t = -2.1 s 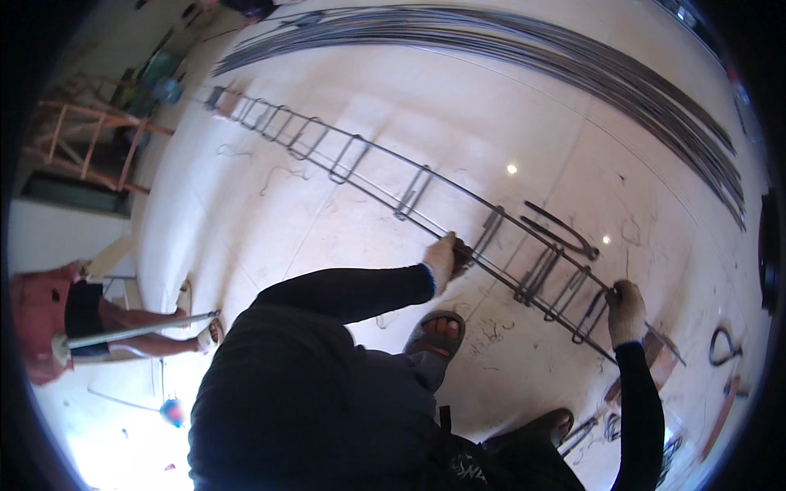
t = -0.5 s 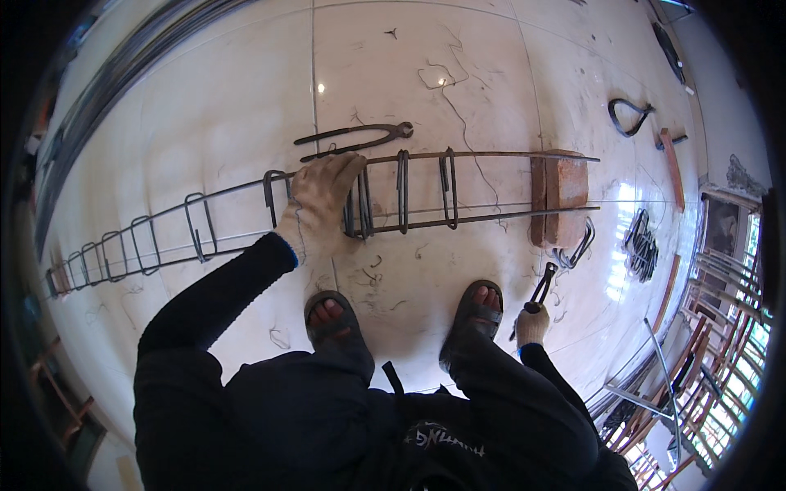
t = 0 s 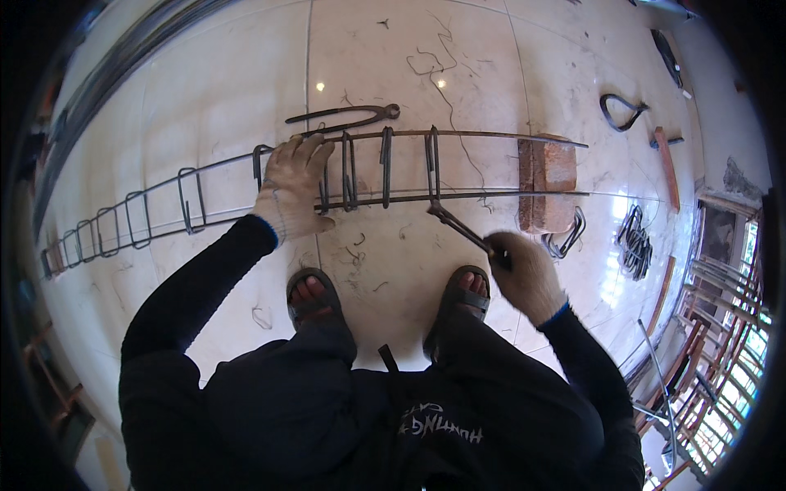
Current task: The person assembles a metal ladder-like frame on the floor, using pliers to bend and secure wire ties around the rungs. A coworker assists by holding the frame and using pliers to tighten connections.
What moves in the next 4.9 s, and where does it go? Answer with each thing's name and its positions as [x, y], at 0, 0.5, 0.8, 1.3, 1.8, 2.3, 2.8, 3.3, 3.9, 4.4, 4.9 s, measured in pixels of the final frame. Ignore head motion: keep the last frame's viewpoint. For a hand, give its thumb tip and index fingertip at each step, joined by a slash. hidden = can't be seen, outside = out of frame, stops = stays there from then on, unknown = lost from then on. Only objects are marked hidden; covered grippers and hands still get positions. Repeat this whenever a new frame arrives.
ladder-like rebar frame: [270, 187] [275, 179] [267, 183] [269, 181] [274, 181] [271, 178] [279, 176] [277, 171] [272, 170] [269, 177] [261, 183]
black pincer pliers: [467, 233] [433, 165] [424, 156] [425, 154] [449, 154] [453, 158] [440, 174] [467, 171] [493, 167] [491, 175] [499, 185]
rectangular steel stirrup: [432, 166] [432, 166] [433, 168] [445, 168] [460, 169] [469, 151] [486, 162] [486, 162] [510, 162] stops
left hand: [327, 215]/[325, 139] [349, 200]/[337, 140] [345, 183]/[333, 151] [353, 188]/[340, 149] [351, 189]/[337, 151] [343, 191]/[335, 154] [364, 217]/[360, 173] [350, 191]/[343, 168] [337, 194]/[337, 175] [366, 190]/[362, 170] [424, 139]/[412, 134]
right hand: [498, 253]/[492, 238] [489, 169]/[484, 162] [478, 159]/[481, 157] [473, 166]/[476, 160] [488, 171]/[491, 170] [481, 188]/[485, 186] [443, 196]/[450, 215] [441, 201]/[450, 215] [464, 179]/[465, 188] [468, 194]/[470, 208] [487, 217]/[502, 221]

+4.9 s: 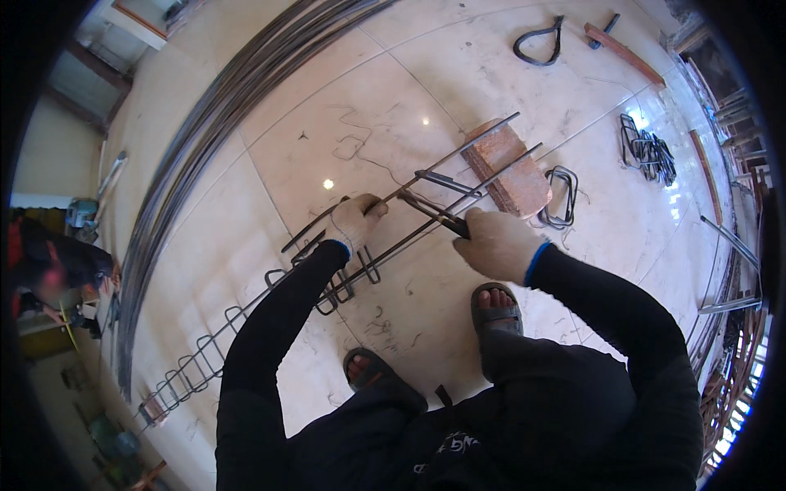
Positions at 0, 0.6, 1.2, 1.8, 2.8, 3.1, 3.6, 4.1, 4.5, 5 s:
ladder-like rebar frame: [285, 301] [283, 296] [292, 286] [306, 274] [317, 275] [316, 281] [305, 291] [299, 303] [325, 285] [325, 282]
black pincer pliers: [436, 214] [447, 182] [470, 163] [555, 173] [588, 232] stops
rectangular steel stirrup: [451, 183] [452, 184] [472, 162] [489, 175] stops
left hand: [384, 205]/[378, 204] [386, 205]/[378, 206] [386, 199]/[377, 201] [398, 206]/[380, 191] [426, 248]/[424, 246] [431, 253]/[429, 250] [429, 273]/[419, 247] [372, 308]/[344, 278] [349, 312]/[314, 258] [341, 304]/[313, 255]
right hand: [455, 241]/[475, 234] [448, 222]/[471, 212] [473, 193]/[493, 196] [537, 196]/[549, 197] [507, 204]/[546, 171] [510, 201]/[554, 176] [530, 200]/[558, 174] [438, 281]/[420, 230] [400, 282]/[366, 233] [482, 214]/[463, 157]

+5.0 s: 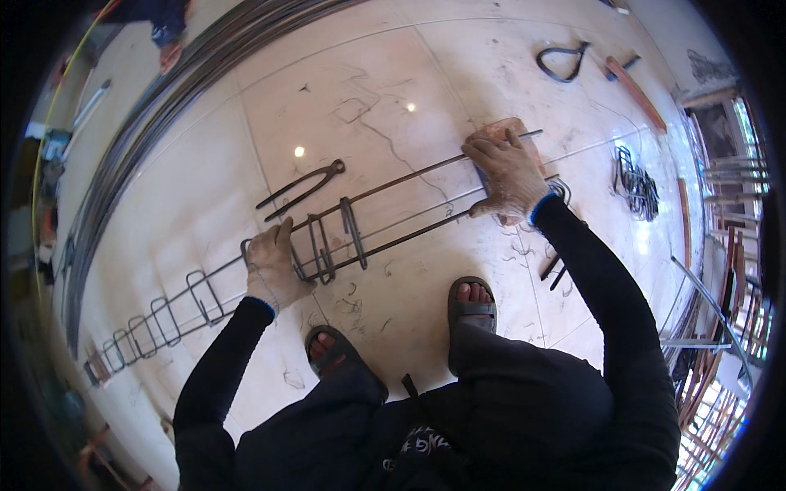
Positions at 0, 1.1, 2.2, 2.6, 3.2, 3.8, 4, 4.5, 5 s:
ladder-like rebar frame: [295, 252] [274, 268] [291, 266] [287, 266] [287, 266] [284, 262] [278, 262] [280, 266] [286, 259]
black pincer pliers: [554, 270] [554, 270] [554, 270] [554, 270] [563, 268] [242, 289] [232, 285] [240, 288] [228, 292]
rectangular steel stirrup: [354, 233] [354, 233] [358, 234] [358, 235] [358, 235] [358, 235] [358, 235] [383, 226] [398, 216]
rectangular steel stirrup: [321, 248] [321, 248] [321, 248] [321, 248] [321, 248] [321, 248] [321, 248] [321, 248] [338, 241]
rectangular steel stirrup: hidden [320, 250] [321, 251] [319, 251] [319, 251] [333, 244] [330, 246] [335, 248] [336, 243]
left hand: [310, 278]/[289, 220] [327, 260]/[325, 264] [326, 265]/[319, 260] [329, 273]/[293, 222] [343, 282]/[309, 243] [338, 264]/[330, 264] [323, 263]/[316, 258] [369, 279]/[368, 285] [324, 222]/[328, 243]
right hand: [475, 208]/[468, 147] [374, 231]/[378, 218] [369, 228]/[372, 217] [545, 240]/[568, 227] [568, 265]/[571, 273] [447, 193]/[445, 188] [385, 177]/[389, 170] [391, 174]/[389, 172] [382, 183]/[383, 179]

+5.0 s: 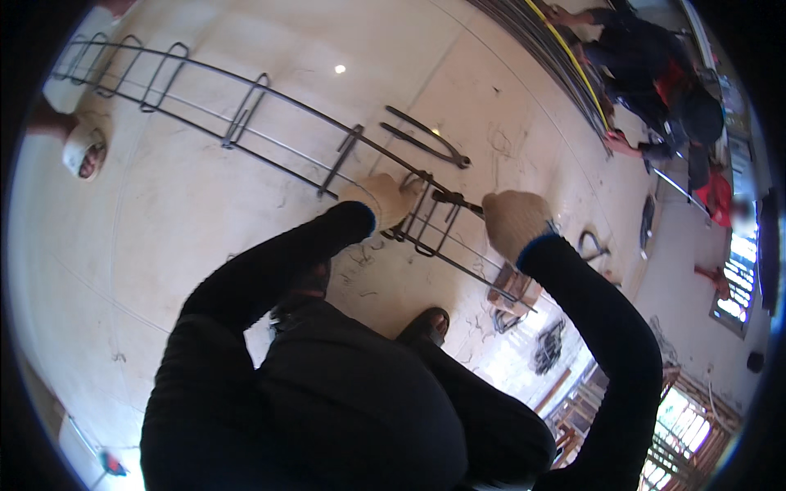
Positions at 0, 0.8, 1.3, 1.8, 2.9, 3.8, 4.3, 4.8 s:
ladder-like rebar frame: [340, 162] [313, 135] [332, 151] [334, 164] [307, 160] [328, 150] [331, 161] [325, 155]
black pincer pliers: [461, 203] [466, 209] [438, 189] hidden [460, 331] [403, 187] [411, 187] [419, 187]
rectangular steel stirrup: [437, 226] [454, 232] [507, 268] stops
rectangular steel stirrup: [403, 203] [396, 197] [393, 193] [385, 196] [364, 185] [378, 179] [371, 175] [380, 174]
left hand: [418, 181]/[390, 193] [415, 171]/[410, 183] [423, 188]/[395, 210] [414, 181]/[391, 186] [374, 184]/[363, 186] [393, 149]/[388, 167] [381, 149]/[384, 167] [388, 148]/[388, 172]
right hand: [499, 219]/[497, 215] [485, 219]/[486, 218] [469, 213]/[472, 212] [497, 245]/[500, 246] [450, 355]/[461, 343] [430, 204]/[427, 195] [416, 218]/[419, 213] [438, 209]/[437, 201]

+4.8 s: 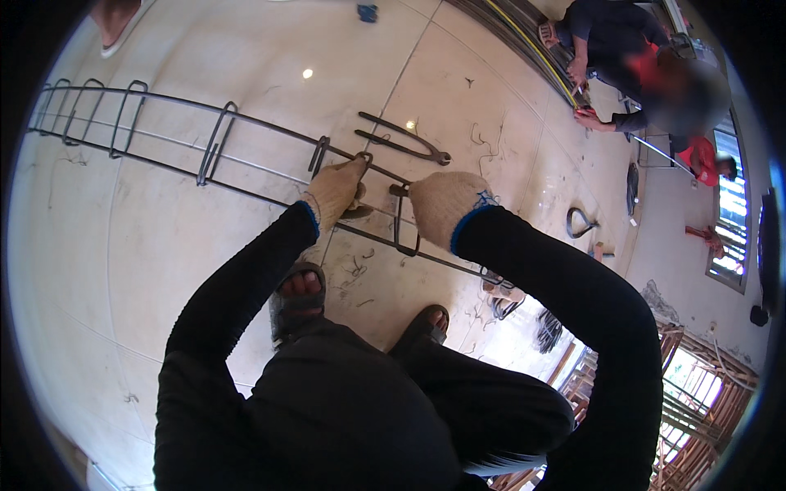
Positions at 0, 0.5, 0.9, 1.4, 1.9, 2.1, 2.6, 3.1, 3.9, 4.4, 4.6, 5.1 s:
ladder-like rebar frame: [301, 169] [300, 170] [306, 173] [310, 175] [319, 180] [326, 181] [320, 179] stops
black pincer pliers: [400, 191] [396, 194] [444, 210] [456, 205] [438, 241] [461, 313] [446, 333] [472, 329] stops
rectangular steel stirrup: [408, 221] [421, 226] [450, 233] [455, 235] [458, 235] [458, 235] [458, 235] [451, 241] [448, 234] stops
rectangular steel stirrup: [359, 182] [358, 182] [355, 183] [349, 182] [335, 185] [338, 183] [353, 194] [382, 190] [373, 198] [413, 220] [394, 212] [396, 215]
left hand: [364, 154]/[367, 179] [366, 152]/[362, 182] [364, 158]/[364, 181] [360, 159]/[362, 179] [351, 158]/[345, 180] [359, 191]/[340, 166] [370, 195]/[350, 169] [452, 222]/[448, 190] [370, 218]/[355, 204] [407, 231]/[396, 221] [404, 232]/[392, 225] [399, 228]/[388, 219]
right hand: [422, 211]/[420, 203] [446, 231]/[440, 213] [455, 237]/[452, 223] [469, 234]/[469, 223] [459, 282]/[459, 257] [461, 342]/[472, 324] [425, 350]/[444, 345] [430, 266]/[437, 267] [427, 283]/[425, 277] [425, 290]/[423, 283] [429, 293]/[428, 284] [446, 348]/[459, 347]

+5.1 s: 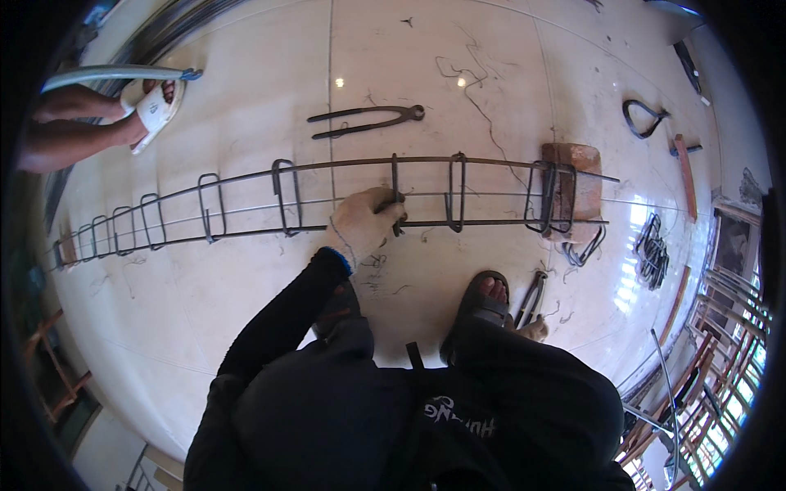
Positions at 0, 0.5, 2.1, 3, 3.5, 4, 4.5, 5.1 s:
black pincer pliers: [532, 301] [547, 304] [434, 189] [451, 156] [414, 142] [418, 195] [452, 190] [485, 173]
rectangular steel stirrup: [456, 191] [456, 191] [479, 194] [481, 193] [477, 196] [483, 195] [503, 190] [503, 194]
left hand: [399, 207]/[393, 200] [396, 204]/[390, 198] [379, 158]/[389, 178] [379, 154]/[387, 170] [373, 154]/[383, 166] [376, 152]/[380, 166] [371, 155]/[379, 171] [401, 173]/[383, 170]
right hand: [529, 315]/[543, 311] [535, 322]/[537, 313] [498, 211]/[487, 189] [514, 179]/[492, 152] [498, 165]/[465, 139] [508, 234]/[483, 194] [516, 222]/[494, 187] [529, 209]/[520, 171]

